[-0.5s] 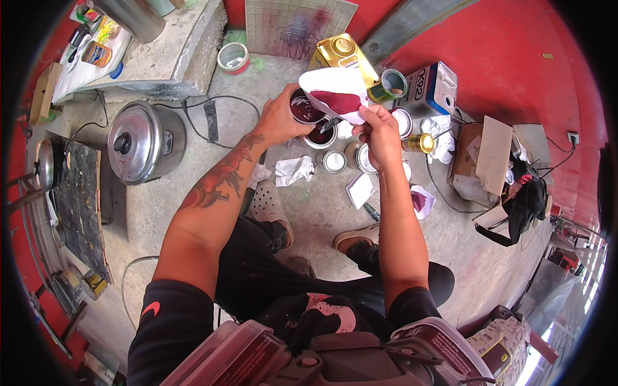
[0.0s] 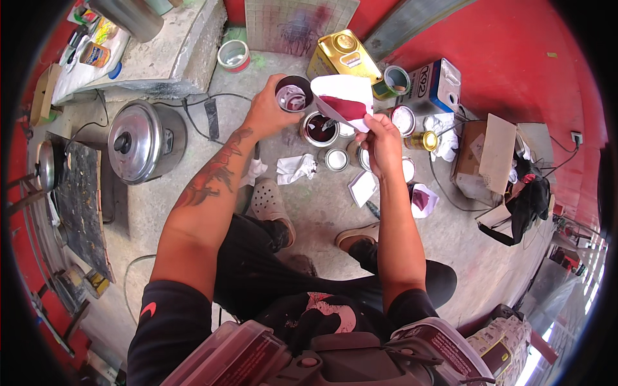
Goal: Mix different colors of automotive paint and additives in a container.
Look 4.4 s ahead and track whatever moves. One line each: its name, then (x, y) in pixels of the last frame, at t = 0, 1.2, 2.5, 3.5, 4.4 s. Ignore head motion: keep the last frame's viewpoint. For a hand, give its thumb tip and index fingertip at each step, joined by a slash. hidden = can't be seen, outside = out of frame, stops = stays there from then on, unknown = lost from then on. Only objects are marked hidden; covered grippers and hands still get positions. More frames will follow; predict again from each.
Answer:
metal paint mixing cup: (294, 96) (298, 97) (311, 102) stops
white paper paint strainer with red paint: (343, 101) (327, 131) stops
dark-handled metal mixing spatula: (328, 124) (362, 121) (322, 90) (325, 91) (363, 104)
left hand: (300, 115)/(287, 78) (304, 115)/(291, 80) (317, 124)/(307, 86) stops
right hand: (366, 115)/(364, 120) (377, 122)/(376, 121) (334, 90)/(345, 90) (341, 83)/(351, 85) (422, 121)/(416, 118)

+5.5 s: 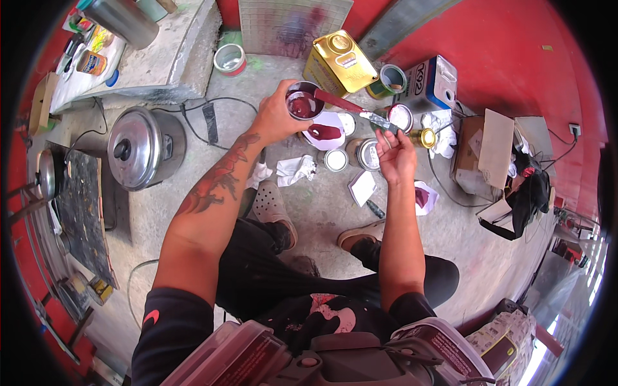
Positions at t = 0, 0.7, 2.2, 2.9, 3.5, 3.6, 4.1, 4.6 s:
metal paint mixing cup: (304, 101) (292, 96) (292, 94) (299, 100) (305, 104) (306, 104) (318, 113) (324, 118)
dark-handled metal mixing spatula: (357, 110) (371, 119) (347, 128) (347, 128) (347, 128) (347, 128) hidden hidden
round white cup lid: (400, 168) (400, 168) (400, 168) (399, 166) (399, 167) (400, 166) (344, 116) (329, 117)
left hand: (310, 122)/(298, 83) (300, 116)/(286, 78) (298, 114)/(288, 76) (305, 121)/(298, 80) (312, 125)/(303, 82) (314, 126)/(307, 83) (327, 136)/(327, 92) (333, 142)/(331, 96)
right hand: (400, 131)/(394, 129) (402, 119)/(399, 118) (409, 201)/(419, 191) (393, 177)/(404, 157) (393, 177)/(402, 159) (394, 176)/(404, 158) (337, 139)/(352, 98) (319, 139)/(336, 105)

